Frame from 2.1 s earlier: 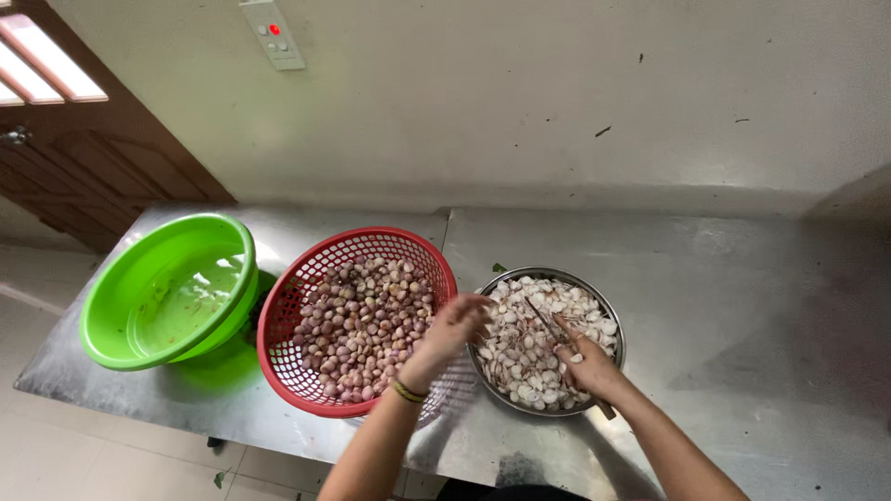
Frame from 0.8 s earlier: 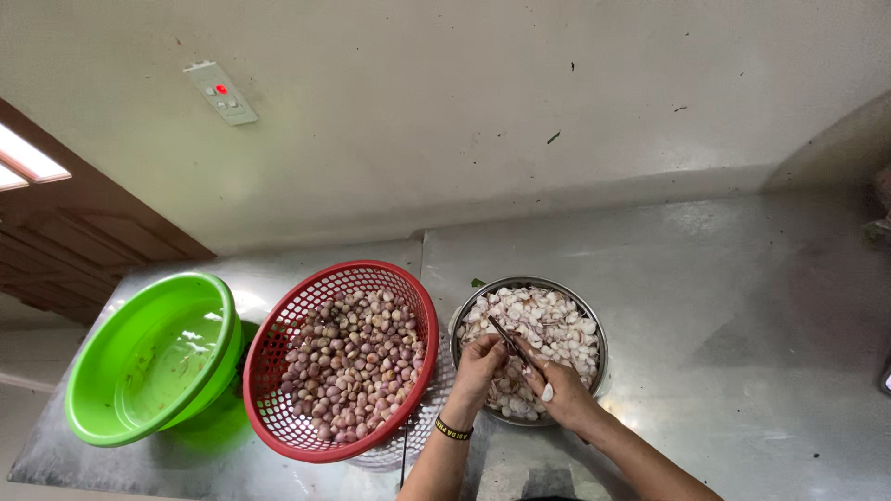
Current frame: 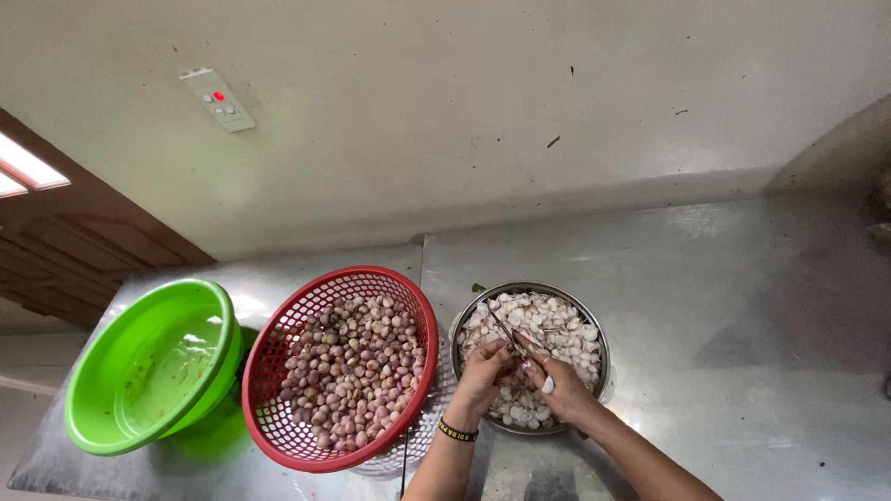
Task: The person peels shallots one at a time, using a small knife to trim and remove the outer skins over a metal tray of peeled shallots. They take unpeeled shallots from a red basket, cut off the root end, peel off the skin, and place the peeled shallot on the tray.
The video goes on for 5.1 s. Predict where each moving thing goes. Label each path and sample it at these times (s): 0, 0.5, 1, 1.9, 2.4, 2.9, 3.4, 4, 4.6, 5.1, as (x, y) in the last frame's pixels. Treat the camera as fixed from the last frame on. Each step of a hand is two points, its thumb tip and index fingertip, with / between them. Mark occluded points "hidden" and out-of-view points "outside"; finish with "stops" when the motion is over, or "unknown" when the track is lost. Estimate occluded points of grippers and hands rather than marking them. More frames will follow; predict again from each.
left hand: (511, 344)/(517, 343) (508, 338)/(516, 336) (507, 334)/(514, 336) (510, 335)/(516, 338) (508, 332)/(512, 339) (517, 342)/(520, 354) (508, 336)/(512, 343) (512, 338)/(519, 350) (516, 345)/(521, 354) (519, 364)/(517, 347)
right hand: (526, 368)/(521, 357) (527, 370)/(527, 377) (524, 364)/(514, 350) (530, 364)/(525, 369) (531, 363)/(529, 376) (525, 360)/(524, 375) (532, 365)/(528, 381) (532, 359)/(527, 375) (538, 369)/(532, 374) (539, 354)/(530, 379)

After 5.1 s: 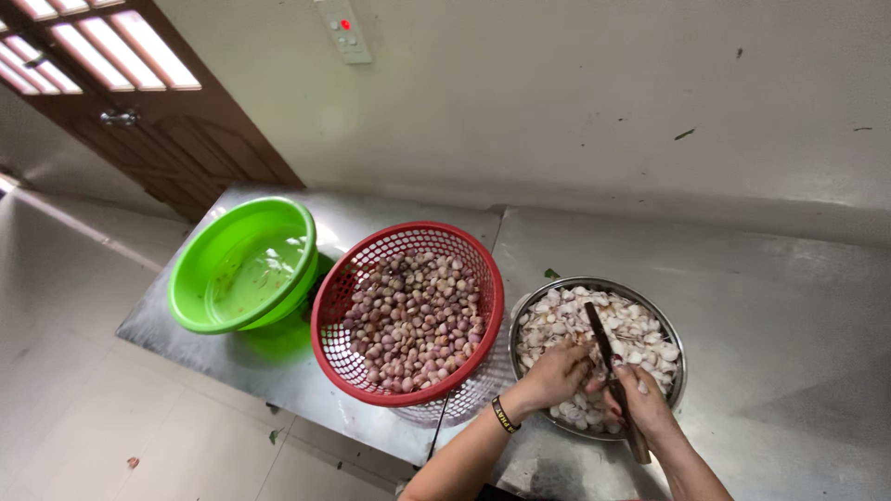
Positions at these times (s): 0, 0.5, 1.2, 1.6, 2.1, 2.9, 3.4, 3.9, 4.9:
pale shallot: hidden hidden (447, 273) (583, 342) (593, 351) (587, 349) stops
left hand: (590, 362)/(592, 345) (427, 262)/(429, 264) (443, 269)/(455, 257) (578, 346)/(583, 327) (598, 362)/(593, 344) (586, 348)/(584, 340) (588, 353)/(589, 338) (579, 347)/(581, 333) (579, 347)/(586, 342)
right hand: (614, 359)/(596, 381) (603, 371)/(592, 381) (605, 373)/(590, 383) (612, 364)/(603, 378) (615, 358)/(607, 351) (599, 365)/(602, 356) (604, 373)/(595, 368) (602, 386)/(599, 399) (598, 377)/(596, 381)

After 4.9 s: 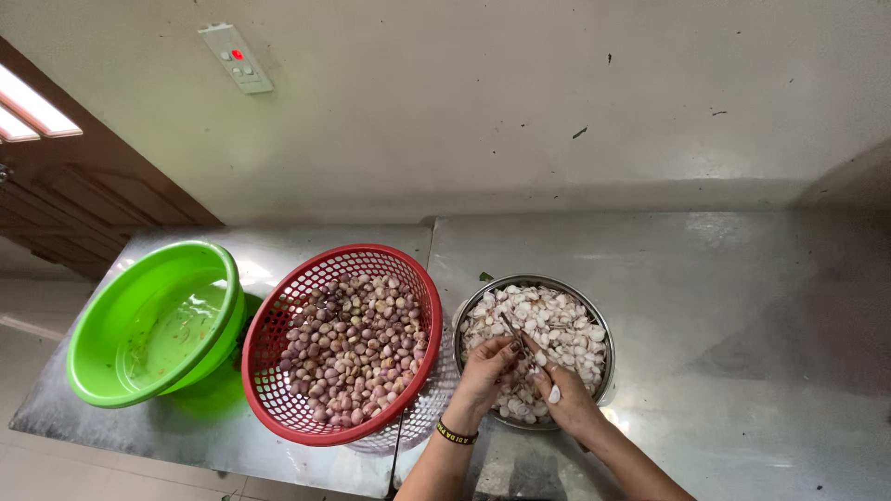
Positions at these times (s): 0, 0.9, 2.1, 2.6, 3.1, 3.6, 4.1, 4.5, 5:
right hand: (534, 371)/(534, 375) (538, 373)/(530, 345) (542, 378)/(537, 350) (535, 366)/(529, 357) (535, 370)/(526, 354) (539, 365)/(532, 388) (547, 359)/(539, 374) (547, 368)/(540, 387) (532, 380)/(534, 383)

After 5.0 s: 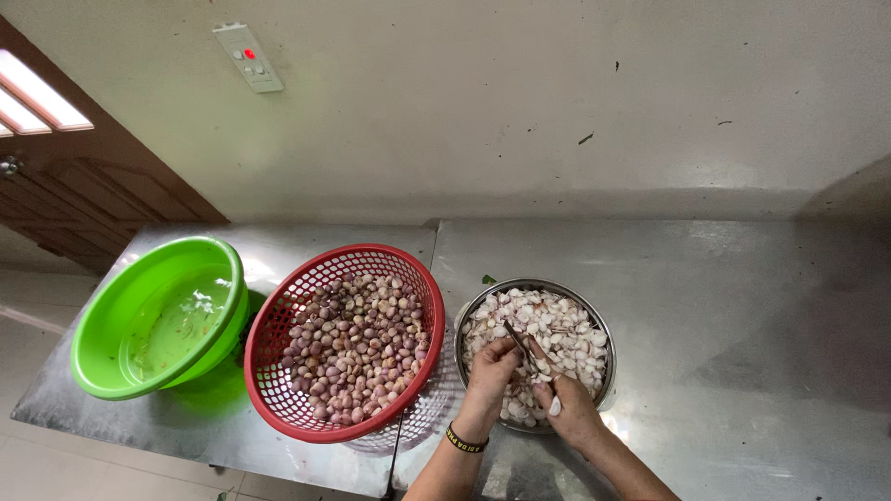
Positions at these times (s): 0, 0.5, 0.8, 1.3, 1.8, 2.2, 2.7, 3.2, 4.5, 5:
small knife with wooden handle: (539, 373) (544, 364) (540, 369) (540, 366) (557, 367) (558, 380) (556, 376) stops
left hand: (518, 351)/(525, 341) (527, 353)/(532, 347) (516, 348)/(525, 340) (522, 353)/(526, 353) (522, 342)/(524, 346) (516, 346)/(516, 323) (526, 342)/(532, 338) stops
right hand: (534, 382)/(535, 385) (546, 367)/(539, 337) (535, 379)/(535, 338) (536, 369)/(531, 341) (557, 359)/(545, 340) (555, 368)/(547, 347) (548, 371)/(543, 346) (543, 388)/(537, 350) (543, 375)/(539, 341) (542, 373)/(540, 356)

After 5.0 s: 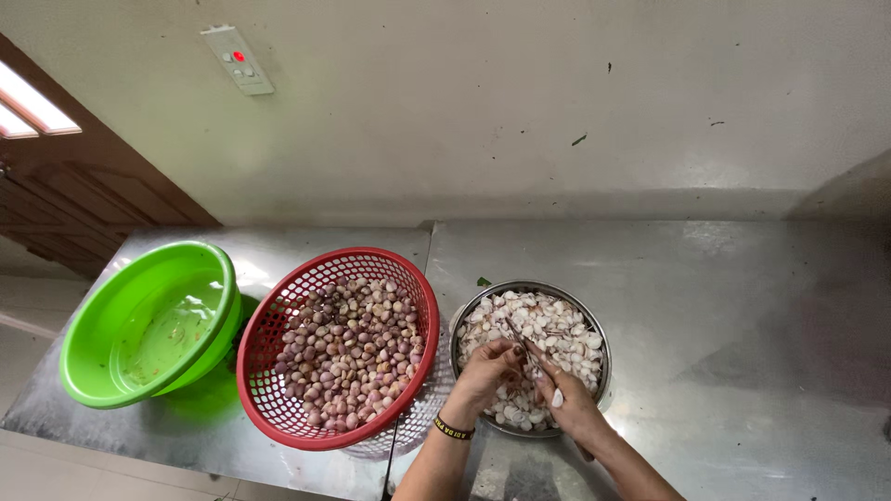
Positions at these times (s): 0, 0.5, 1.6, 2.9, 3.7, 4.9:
right hand: (537, 377)/(534, 359) (538, 379)/(534, 348) (530, 367)/(531, 381) (529, 373)/(528, 392) (533, 379)/(534, 394) (532, 380)/(524, 370)

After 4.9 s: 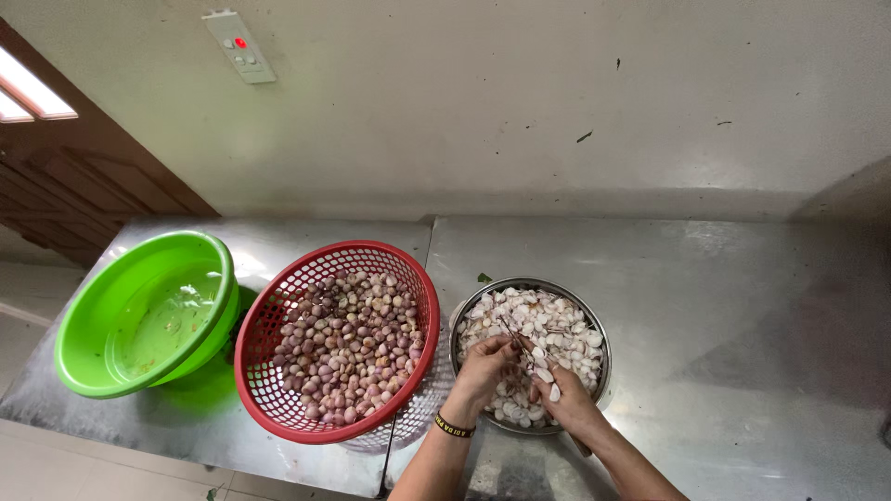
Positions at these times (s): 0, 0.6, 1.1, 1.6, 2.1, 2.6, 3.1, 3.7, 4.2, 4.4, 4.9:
purple shallot: hidden hidden hidden hidden hidden hidden hidden hidden (337, 302) (460, 332) (510, 360)
left hand: (516, 341)/(524, 340) (519, 341)/(524, 340) (520, 340)/(522, 340) (518, 340)/(522, 342) (524, 347)/(524, 353) (518, 349)/(521, 349) (530, 356)/(529, 361) (407, 318)/(408, 315) (350, 304)/(346, 301) (461, 335)/(467, 322) (517, 359)/(523, 357)
right hand: (533, 378)/(526, 367) (533, 374)/(528, 376) (535, 371)/(533, 385) (536, 370)/(531, 382) (526, 368)/(525, 381) (547, 379)/(542, 404) (542, 375)/(533, 392) (543, 362)/(540, 340) (542, 370)/(538, 345) (523, 378)/(517, 380) (535, 399)/(526, 352)

